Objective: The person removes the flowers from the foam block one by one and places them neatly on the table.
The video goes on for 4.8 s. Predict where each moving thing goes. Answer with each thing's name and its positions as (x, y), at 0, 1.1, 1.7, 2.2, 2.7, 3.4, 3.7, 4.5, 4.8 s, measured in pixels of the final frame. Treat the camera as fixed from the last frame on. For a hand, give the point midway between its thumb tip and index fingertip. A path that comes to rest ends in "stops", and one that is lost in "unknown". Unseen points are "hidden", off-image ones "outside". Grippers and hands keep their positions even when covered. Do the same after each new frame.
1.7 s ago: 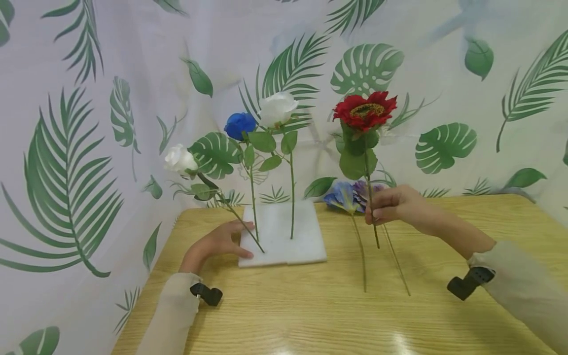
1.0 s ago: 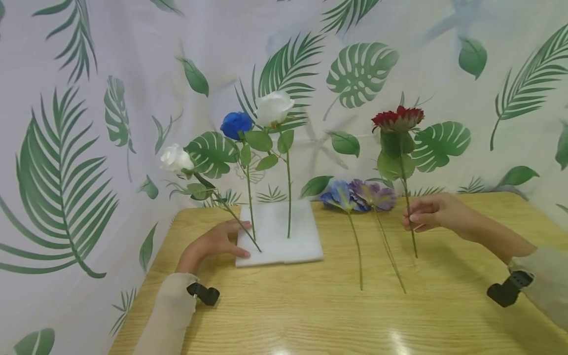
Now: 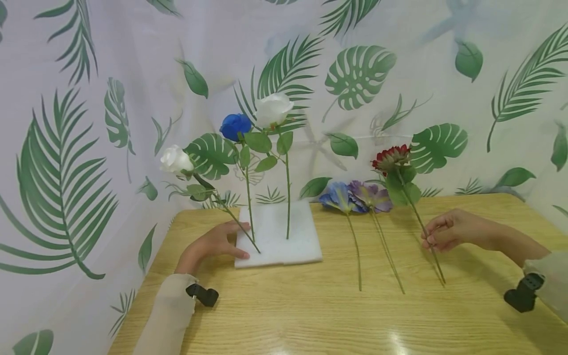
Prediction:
red flower: (409, 198) (406, 218) (404, 228) stops
right hand: (424, 234) (423, 246) (420, 250) (419, 249) (417, 250) (416, 249) (416, 247) (379, 219) (342, 213)

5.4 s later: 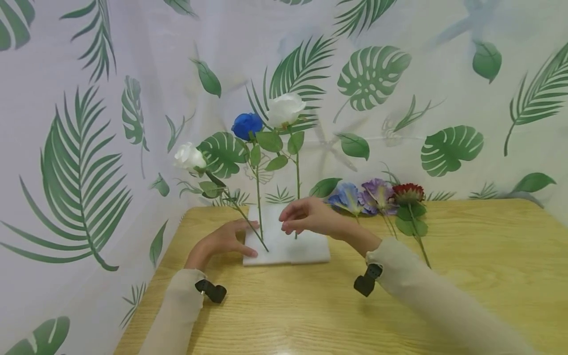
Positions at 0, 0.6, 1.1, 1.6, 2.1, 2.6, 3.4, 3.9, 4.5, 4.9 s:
small white rose with dark leaves: (223, 191) (223, 191) (223, 192) (224, 192) (223, 192) (224, 191) (225, 191) (229, 186) (233, 175) (243, 179)
right hand: (292, 220) (269, 225) (267, 230) (268, 234) (268, 235) (268, 234) (268, 234) (267, 230) (271, 224) (283, 227)

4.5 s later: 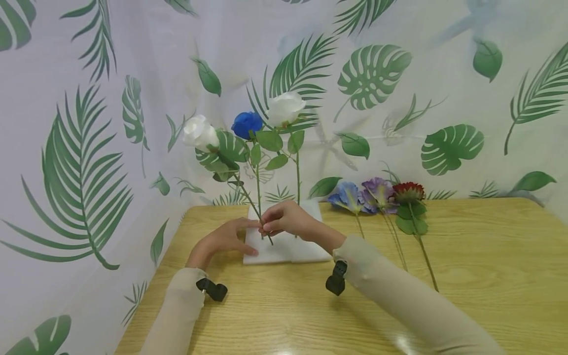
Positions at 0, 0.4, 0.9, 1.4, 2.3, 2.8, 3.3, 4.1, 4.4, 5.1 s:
small white rose with dark leaves: (233, 175) (243, 178) (280, 175) (336, 160) (413, 153) (452, 161) (468, 177) (464, 205) (468, 215) (461, 230)
right hand: (272, 223) (283, 226) (311, 228) (346, 219) (412, 215) (450, 220) (472, 228) (482, 251) (484, 258) (479, 264)

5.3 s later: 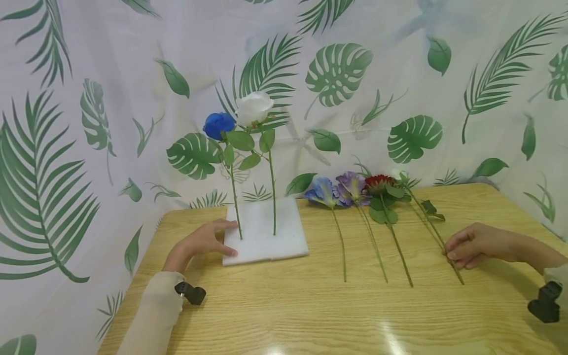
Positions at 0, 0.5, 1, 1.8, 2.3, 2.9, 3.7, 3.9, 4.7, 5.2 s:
right hand: (444, 247) (443, 247) (443, 246) (440, 238) (411, 204) (338, 177) (288, 180) (284, 182) (280, 185) (277, 186)

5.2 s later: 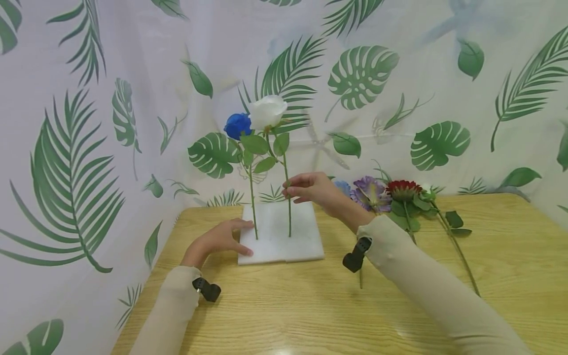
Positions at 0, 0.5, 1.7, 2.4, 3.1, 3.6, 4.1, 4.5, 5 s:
large white rose with light leaves: (285, 159) (281, 159) (286, 155) (294, 155) stops
right hand: (294, 188) (293, 188) (296, 183) (300, 184) stops

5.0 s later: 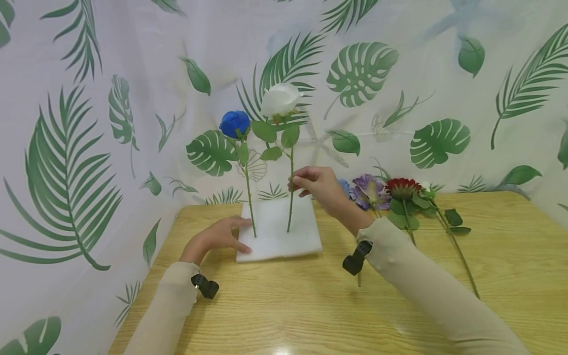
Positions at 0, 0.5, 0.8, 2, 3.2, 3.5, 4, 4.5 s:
large white rose with light leaves: (292, 150) (293, 148) (291, 144) (298, 165) (368, 154) (404, 148) (463, 156) (496, 169)
right hand: (300, 179) (299, 176) (300, 173) (309, 184) (371, 178) (403, 172) (455, 179) (483, 188)

